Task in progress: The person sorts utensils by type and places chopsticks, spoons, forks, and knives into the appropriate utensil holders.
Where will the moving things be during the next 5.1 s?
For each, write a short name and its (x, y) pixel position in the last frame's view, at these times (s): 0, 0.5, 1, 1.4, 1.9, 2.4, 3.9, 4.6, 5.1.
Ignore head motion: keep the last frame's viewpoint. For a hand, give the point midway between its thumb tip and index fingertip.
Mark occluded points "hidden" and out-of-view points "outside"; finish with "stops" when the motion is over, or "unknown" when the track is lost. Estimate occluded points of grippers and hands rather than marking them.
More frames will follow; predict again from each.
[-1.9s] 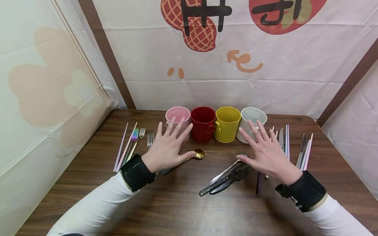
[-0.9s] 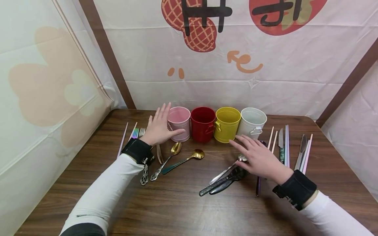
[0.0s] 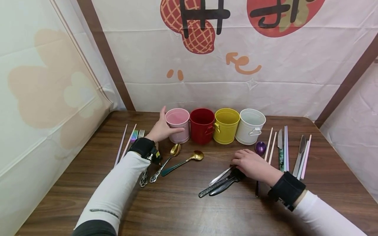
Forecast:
silver spoon: (224, 173) (224, 173) (223, 173) (223, 171) (225, 157) (229, 138) (211, 83) (191, 98) (187, 108)
right hand: (226, 165) (222, 167) (222, 168) (222, 167) (223, 156) (219, 135) (201, 86) (182, 99) (178, 113)

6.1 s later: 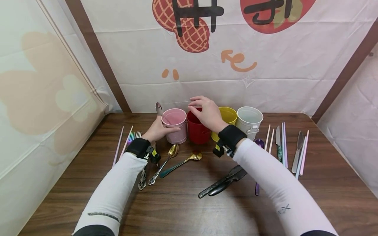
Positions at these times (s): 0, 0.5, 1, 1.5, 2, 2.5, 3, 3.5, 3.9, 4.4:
long purple spoon: (258, 187) (258, 187) (258, 187) (258, 187) (258, 167) (259, 168) (259, 167) (262, 167) (266, 165) (273, 151)
right hand: (181, 107) (205, 111) (231, 125) (250, 155) (251, 163) (252, 164) (252, 165) (256, 164) (259, 163) (265, 149)

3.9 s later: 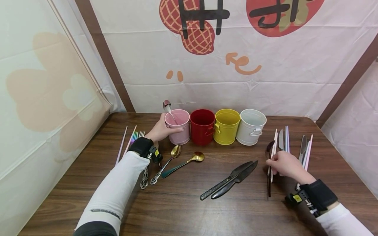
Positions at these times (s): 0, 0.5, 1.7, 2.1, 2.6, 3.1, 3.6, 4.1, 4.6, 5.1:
long purple spoon: (269, 168) (276, 154) (234, 104) (222, 89) (198, 98) (189, 108) (187, 108) (173, 111) stops
right hand: (262, 166) (268, 152) (226, 103) (213, 90) (190, 99) (180, 112) (180, 115) (185, 112) (208, 105) (221, 136)

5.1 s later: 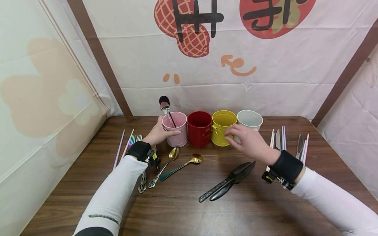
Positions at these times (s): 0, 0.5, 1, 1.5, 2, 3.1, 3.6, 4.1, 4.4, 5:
dark knife with patterned handle: (225, 182) (225, 182) (216, 189) (219, 183) (219, 183) (221, 181) (227, 182) (232, 181) (233, 175) (241, 141)
glossy black pointed knife: (233, 182) (233, 182) (224, 192) (225, 191) (228, 193) (231, 187) (238, 188) (241, 186) stops
left hand: (166, 124) (166, 124) (166, 124) (166, 124) (166, 124) (165, 124) (165, 124) (165, 124) (165, 124) (158, 111)
right hand: (218, 137) (213, 175) (212, 184) (213, 183) (213, 182) (216, 178) (221, 178) (226, 177) (226, 173) (234, 143)

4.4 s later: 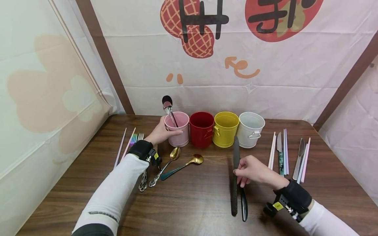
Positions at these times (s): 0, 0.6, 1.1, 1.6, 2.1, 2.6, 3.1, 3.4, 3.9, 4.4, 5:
dark knife with patterned handle: (236, 176) (244, 142) (248, 112) (242, 91) (223, 102) (218, 104) (214, 107) (195, 109) stops
left hand: (168, 124) (161, 110) (181, 106) (193, 116) (192, 117) stops
right hand: (227, 174) (236, 145) (236, 117) (228, 96) (212, 108) (208, 114) (206, 116) (206, 115) (221, 107) (226, 145) (236, 181)

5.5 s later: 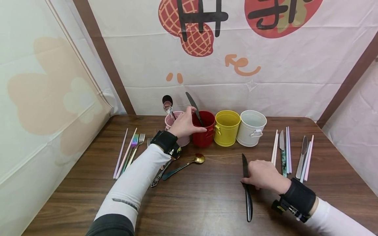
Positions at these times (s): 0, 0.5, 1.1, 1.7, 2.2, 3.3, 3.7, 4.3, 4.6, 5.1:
glossy black pointed knife: (247, 187) (247, 187) (250, 187) (255, 185) (255, 180) (245, 84) (228, 90) (208, 104) (206, 107) (203, 107)
right hand: (239, 182) (240, 189) (243, 188) (247, 188) (248, 182) (231, 97) (215, 97) (200, 116) (200, 119) (199, 119)

